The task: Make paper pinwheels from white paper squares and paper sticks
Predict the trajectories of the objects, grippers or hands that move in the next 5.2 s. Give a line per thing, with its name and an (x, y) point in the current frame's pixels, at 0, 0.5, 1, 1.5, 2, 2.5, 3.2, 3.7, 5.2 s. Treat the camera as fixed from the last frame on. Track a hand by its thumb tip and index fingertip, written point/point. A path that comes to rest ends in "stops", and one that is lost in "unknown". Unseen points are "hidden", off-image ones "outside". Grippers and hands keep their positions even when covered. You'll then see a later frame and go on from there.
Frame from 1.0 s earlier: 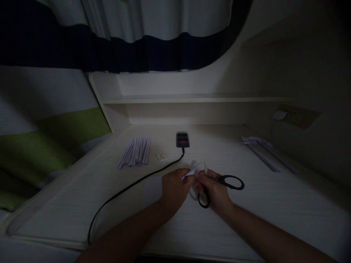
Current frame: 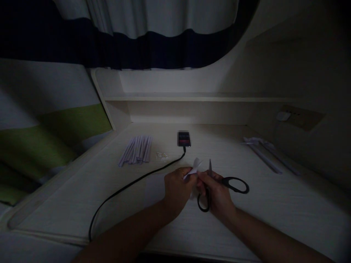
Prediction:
white paper pinwheel head: (194, 169) (195, 179) (194, 173) (199, 169) (197, 178) (196, 169) (194, 171) (195, 169) (178, 157)
black-handled scissors: (216, 185) (222, 205) (221, 192) (219, 182) (223, 209) (218, 183) (223, 198) (222, 192) (210, 173)
left hand: (192, 174)/(195, 172) (192, 180)/(195, 183) (191, 176)/(193, 180) (193, 176)/(197, 172) (194, 180)/(197, 183) (193, 176)/(197, 175) (195, 175)/(196, 179) (194, 174)/(195, 179) (179, 160)/(178, 159)
right hand: (200, 171)/(200, 184) (201, 190)/(200, 192) (196, 177)/(200, 187) (201, 172)/(203, 184) (203, 189)/(203, 192) (201, 171)/(202, 184) (202, 184)/(200, 186) (199, 177)/(203, 185) (205, 170)/(202, 170)

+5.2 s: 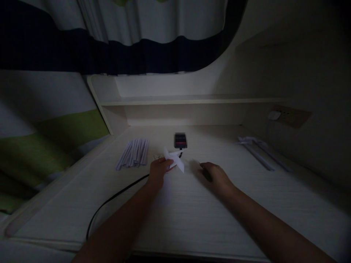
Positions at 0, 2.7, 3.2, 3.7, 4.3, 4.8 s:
white paper pinwheel head: (174, 159) hidden (140, 148) (157, 155) (183, 165) (183, 165)
black-handled scissors: (206, 173) (195, 192) stops
right hand: (200, 171)/(198, 171) (160, 161)/(159, 162) (161, 157)/(159, 158) (183, 153)/(182, 153) (192, 172)/(187, 171) (191, 172)/(188, 172)

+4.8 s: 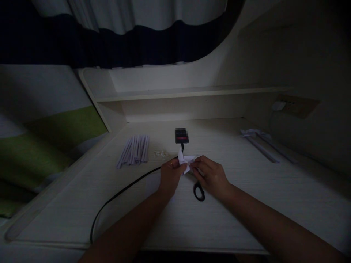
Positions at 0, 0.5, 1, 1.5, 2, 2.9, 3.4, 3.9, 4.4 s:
right hand: (194, 168)/(191, 168) (192, 170)/(189, 168) (191, 169)/(189, 171) (191, 174)/(185, 173) (193, 165)/(192, 169) (191, 164)/(193, 166) (190, 173)/(187, 175) (190, 164)/(194, 167) (190, 165)/(192, 161)

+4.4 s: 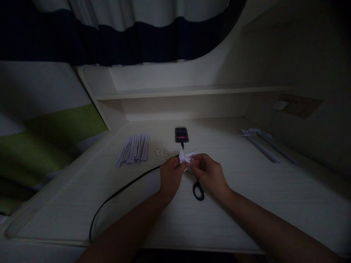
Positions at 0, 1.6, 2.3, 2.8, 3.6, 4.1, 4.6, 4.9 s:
white paper pinwheel head: (185, 158) (191, 157) (200, 154) (201, 153) (199, 155) (198, 156) (196, 158) (197, 159)
rolled white paper stick: hidden hidden hidden hidden (159, 140) (174, 170) (176, 191) (180, 193)
left hand: (186, 163)/(186, 164) (194, 165)/(189, 153) unknown
right hand: (190, 164)/(192, 160) (194, 164)/(192, 164) (203, 153)/(201, 154) (203, 153)/(202, 153) (200, 156)/(200, 157) (201, 156)/(200, 157) (198, 159)/(198, 160) (199, 159)/(199, 160)

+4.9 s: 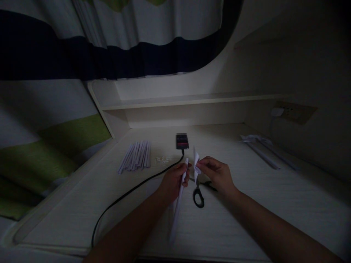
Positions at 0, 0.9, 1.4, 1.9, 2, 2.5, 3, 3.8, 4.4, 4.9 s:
white paper pinwheel head: (196, 166) (192, 170) (191, 169) (177, 157) (172, 155) (166, 151) (203, 129) (233, 139) (238, 138) (237, 139)
rolled white paper stick: (179, 199) (175, 207) (177, 209) (181, 200) (179, 197) (181, 188) (212, 152) (244, 153) (246, 152) (250, 157)
left hand: (188, 166)/(191, 167) (191, 169)/(186, 172) (192, 170)/(188, 173) (177, 162)/(179, 162) (173, 160)/(174, 159) (166, 154)/(168, 153) (169, 158)/(172, 155) (178, 161)/(178, 160) (176, 161)/(175, 159) (167, 175)/(167, 172)
right hand: (198, 166)/(198, 167) (198, 172)/(193, 170) (197, 172)/(192, 170) (196, 172)/(195, 176) (186, 180)/(191, 188) (182, 190)/(187, 194) (211, 157)/(210, 159) (244, 156)/(247, 156) (252, 157)/(251, 158) (216, 155)/(216, 155)

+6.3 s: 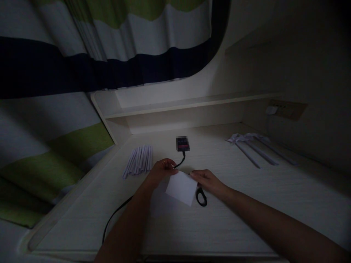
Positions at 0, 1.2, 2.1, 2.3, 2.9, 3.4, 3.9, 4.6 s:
black-handled scissors: (202, 190) (202, 190) (202, 190) (202, 190) (202, 186) (198, 167) (192, 180) (194, 168)
white paper square: (182, 188) (188, 176) (190, 169) (191, 166) (172, 157) (167, 155) (178, 158) (164, 154)
left hand: (178, 172)/(175, 166) (184, 171)/(181, 176) (179, 163)/(185, 166) (188, 172)/(191, 171) (177, 164)/(177, 165) (175, 161)/(173, 161) (185, 167)/(184, 166) (172, 160)/(172, 161)
right hand: (189, 176)/(190, 184) (195, 167)/(200, 172) (199, 160)/(207, 169) (201, 159)/(208, 168) (209, 187)/(208, 183) (205, 174)/(200, 169) (192, 181)/(189, 179) (193, 170)/(190, 171)

